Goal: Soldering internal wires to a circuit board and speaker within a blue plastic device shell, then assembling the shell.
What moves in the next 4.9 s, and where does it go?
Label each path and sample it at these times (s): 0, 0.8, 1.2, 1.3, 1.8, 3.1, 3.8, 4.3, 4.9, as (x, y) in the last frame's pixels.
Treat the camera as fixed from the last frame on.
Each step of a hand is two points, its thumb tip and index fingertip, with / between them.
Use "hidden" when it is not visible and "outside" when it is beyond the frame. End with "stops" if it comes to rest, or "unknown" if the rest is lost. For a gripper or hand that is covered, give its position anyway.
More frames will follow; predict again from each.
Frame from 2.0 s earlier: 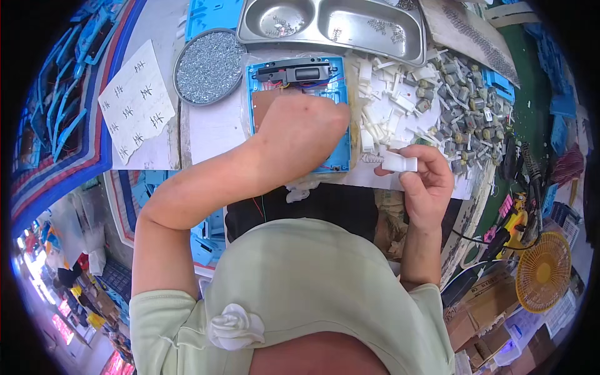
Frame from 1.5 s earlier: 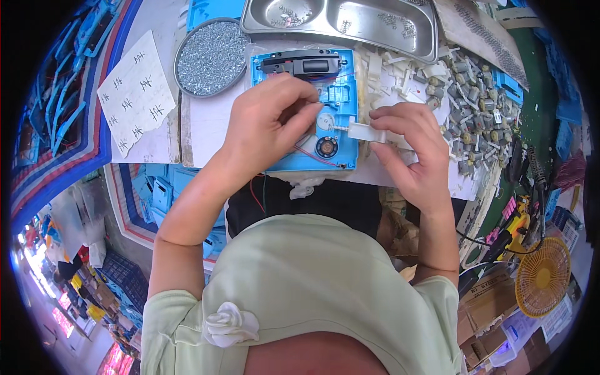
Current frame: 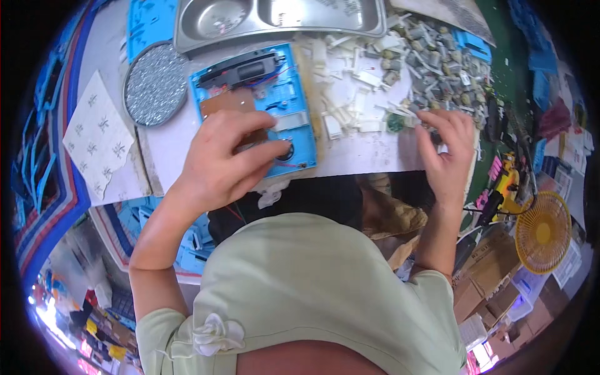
small metal motor with white arm: hidden hidden hidden (403, 74) (370, 115) (425, 115) (402, 124) (421, 131) (408, 130)
left hand: (262, 158)/(273, 145) (247, 159)/(234, 130) (229, 143)/(218, 118) (244, 127)/(231, 97) (357, 124)/(350, 112) outside outside outside outside
right hand: (417, 126)/(418, 113) (413, 105)/(413, 94) (400, 85)/(395, 71) (403, 83)/(402, 66) (363, 132)/(366, 98) (417, 130)/(424, 104) (400, 140)/(400, 113) (415, 144)/(419, 119) (407, 146)/(409, 121)

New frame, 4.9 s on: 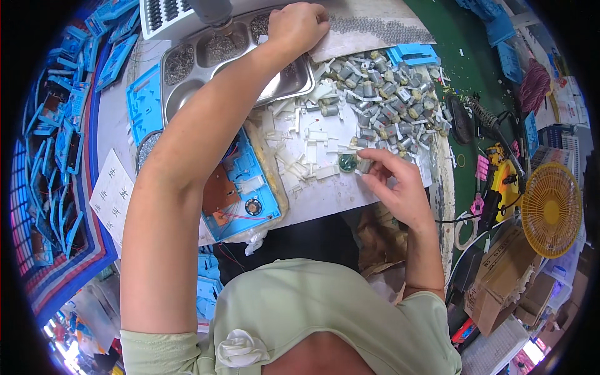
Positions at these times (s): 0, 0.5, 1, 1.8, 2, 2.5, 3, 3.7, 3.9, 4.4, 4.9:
small metal motor with white arm: (364, 165) (372, 157) (356, 156) (277, 207) (274, 210) (267, 225) (269, 215) (294, 152) (255, 158) (255, 156) hidden
left hand: (323, 23)/(318, 19) (318, 12)/(314, 5) (265, 212)/(268, 204) (270, 223)/(260, 205) (263, 219)/(256, 212) (256, 227)/(248, 221) (254, 224)/(244, 217) (235, 194)/(236, 184) (219, 206)/(215, 195) (226, 208)/(220, 195) (228, 211)/(224, 198)
right hand: (367, 179)/(362, 156) (368, 169)/(362, 146) (364, 161)/(351, 144) (278, 219)/(265, 188) (275, 212)/(268, 177) (273, 230)/(261, 219) (279, 221)/(262, 214) (293, 163)/(286, 143) (266, 163)/(256, 148) (267, 158)/(256, 147) (227, 177)/(214, 176)

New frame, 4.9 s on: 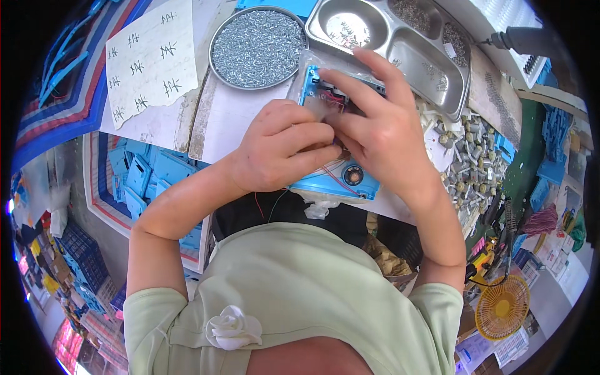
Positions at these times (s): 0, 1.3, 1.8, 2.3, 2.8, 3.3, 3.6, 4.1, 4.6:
black-handled soldering iron: (511, 230) (511, 230) (511, 230) (511, 230) (511, 230) (511, 230) (511, 230) (511, 230) (497, 271)
red and blue wire pair: hidden (343, 119) (353, 111) (346, 109) (304, 103) (307, 85) (308, 75) (309, 70) (310, 66)
thin yellow and blue wire pair: hidden (353, 111) (359, 110) (355, 110) (358, 111) (376, 125) (374, 121) hidden hidden
left hand: (315, 160)/(335, 148) (330, 124)/(336, 115) (340, 113)/(344, 106) (339, 118)/(337, 114) (307, 104)/(312, 93) (364, 127)/(368, 120) (361, 121)/(362, 120) (361, 130)/(366, 123) (355, 134)/(361, 127)
right hand: (345, 128)/(336, 116) (366, 122)/(368, 114) (360, 122)/(365, 111) (358, 121)/(364, 111) (369, 122)/(376, 118) (374, 131)/(385, 128) (375, 128)/(384, 127) (492, 248)/(495, 243) (496, 290)/(498, 281)

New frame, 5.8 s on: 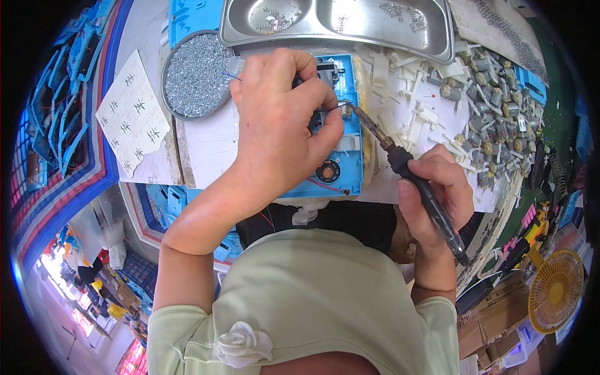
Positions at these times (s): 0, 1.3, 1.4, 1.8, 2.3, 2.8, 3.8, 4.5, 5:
black-handled soldering iron: (412, 174) (415, 173) (416, 173) (430, 179) (432, 180) (428, 179) (407, 182) (410, 181) (415, 182)
right hand: (393, 180)/(414, 164) (401, 182)/(420, 166) (403, 183)/(422, 166) (413, 185)/(435, 169) (413, 186)/(434, 170) (409, 186)/(430, 170) (393, 192)/(411, 177) (398, 193)/(417, 176) (401, 192)/(419, 177)

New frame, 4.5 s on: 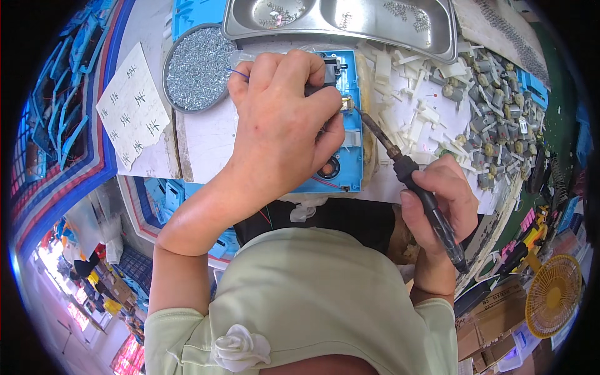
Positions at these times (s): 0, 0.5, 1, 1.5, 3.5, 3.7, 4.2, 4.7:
black-handled soldering iron: (412, 177) (414, 178) (414, 173) (438, 166) (337, 70) (338, 69) (340, 64) (406, 142)
red and blue wire pair: (239, 73) (239, 74) (248, 77) (257, 81) (314, 97) (319, 99) (317, 93) (313, 92)
left hand: (327, 119)/(324, 113) (327, 120)/(326, 113) (326, 107)/(330, 98) (224, 87)/(212, 56) (304, 106)/(304, 100) (302, 108)/(302, 102) (302, 106)/(303, 101) (297, 103)/(289, 97)
right hand: (398, 191)/(417, 174) (401, 190)/(419, 174) (401, 186)/(420, 169) (424, 180)/(446, 164) (312, 104)/(325, 48) (317, 102)/(329, 49) (318, 102)/(327, 50) (382, 151)/(410, 131)

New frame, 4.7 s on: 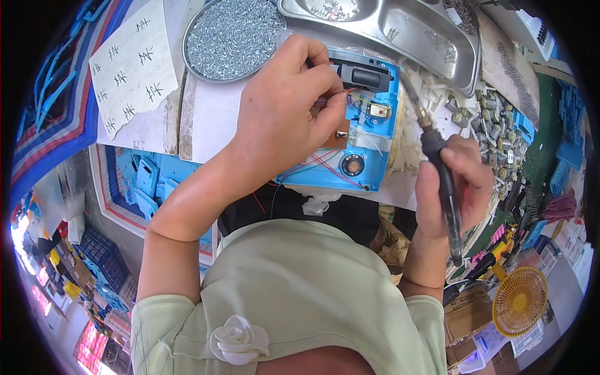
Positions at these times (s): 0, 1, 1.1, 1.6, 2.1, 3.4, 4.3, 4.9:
black-handled soldering iron: (438, 157) (402, 163) (401, 163) (413, 169) (418, 170) (408, 152) (424, 163) (426, 166)
right hand: (413, 160)/(445, 151) (386, 165)/(400, 159) (385, 165)/(398, 160) (396, 175)/(417, 165) (400, 175)/(422, 164) (394, 155)/(413, 144) (408, 170)/(430, 156) (412, 172)/(434, 159)

